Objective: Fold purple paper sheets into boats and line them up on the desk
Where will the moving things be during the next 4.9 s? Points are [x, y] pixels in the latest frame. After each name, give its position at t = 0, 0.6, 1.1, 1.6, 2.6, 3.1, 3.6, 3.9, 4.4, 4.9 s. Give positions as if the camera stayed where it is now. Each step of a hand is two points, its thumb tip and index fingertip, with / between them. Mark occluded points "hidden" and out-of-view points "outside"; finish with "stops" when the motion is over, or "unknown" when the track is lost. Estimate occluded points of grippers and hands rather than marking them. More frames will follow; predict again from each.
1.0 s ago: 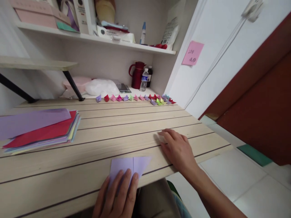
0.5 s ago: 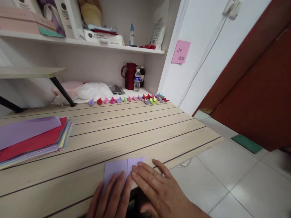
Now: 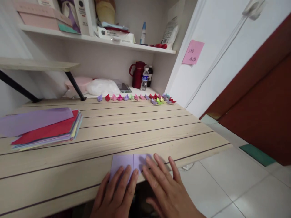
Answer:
folded purple paper: [131, 164] [129, 166] [130, 180] [142, 155] [136, 176] [137, 166] [134, 166] [133, 166] [137, 167] [134, 166]
left hand: [126, 198]/[136, 176] [120, 202]/[132, 179] unknown
right hand: [153, 188]/[142, 168] [147, 189]/[135, 175] [147, 188]/[139, 190] [141, 168]/[136, 158] [153, 185]/[136, 169] [150, 161]/[142, 167] [142, 158]/[146, 160] [136, 155]/[143, 156] [144, 168]/[140, 165] [140, 164]/[144, 161]

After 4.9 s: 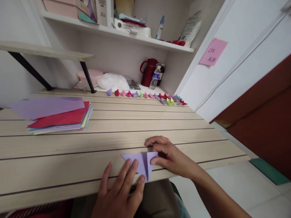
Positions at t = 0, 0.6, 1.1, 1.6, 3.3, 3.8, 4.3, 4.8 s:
left hand: [140, 191]/[144, 182] [138, 189]/[142, 181] [135, 189]/[141, 173] [142, 195]/[150, 174] [136, 193]/[146, 173] [127, 191]/[143, 171] [125, 191]/[145, 171] [129, 194]/[148, 174]
right hand: [150, 163]/[153, 160] [147, 158]/[155, 155] [146, 159]/[155, 155] [146, 159]/[154, 155] [158, 190]/[151, 167] [154, 200]/[146, 173] [158, 192]/[145, 180] [156, 207]/[152, 173]

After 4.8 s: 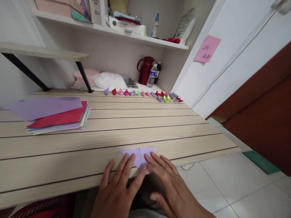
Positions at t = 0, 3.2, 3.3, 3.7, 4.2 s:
folded purple paper: [140, 156] hidden [157, 147] [156, 147] [154, 149]
left hand: [128, 186]/[145, 167] [152, 151]/[146, 146] [153, 153]/[145, 146] [159, 157]/[148, 142] [154, 154]/[147, 141]

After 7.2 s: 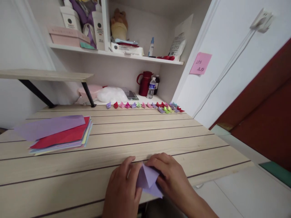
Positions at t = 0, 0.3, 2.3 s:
folded purple paper: [148, 180] [153, 183] [154, 169]
left hand: [128, 183]/[141, 164] [132, 182]/[145, 173] [147, 167]/[155, 164]
right hand: [162, 175]/[145, 165] [164, 177]/[149, 166] [159, 166]/[156, 165]

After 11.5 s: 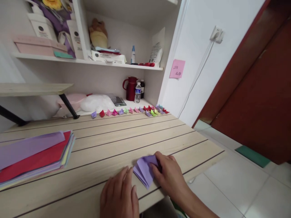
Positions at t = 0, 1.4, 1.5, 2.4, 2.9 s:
folded purple paper: [145, 170] [147, 173] [147, 174] [144, 183] [146, 181]
left hand: [127, 186]/[131, 169] [134, 191]/[146, 179] [133, 191]/[145, 176] [123, 190]/[134, 172] [132, 193]/[142, 178]
right hand: [153, 164]/[154, 167] [155, 169]/[148, 159] [153, 168]/[150, 157] [154, 176]/[141, 173] [156, 160]/[149, 152]

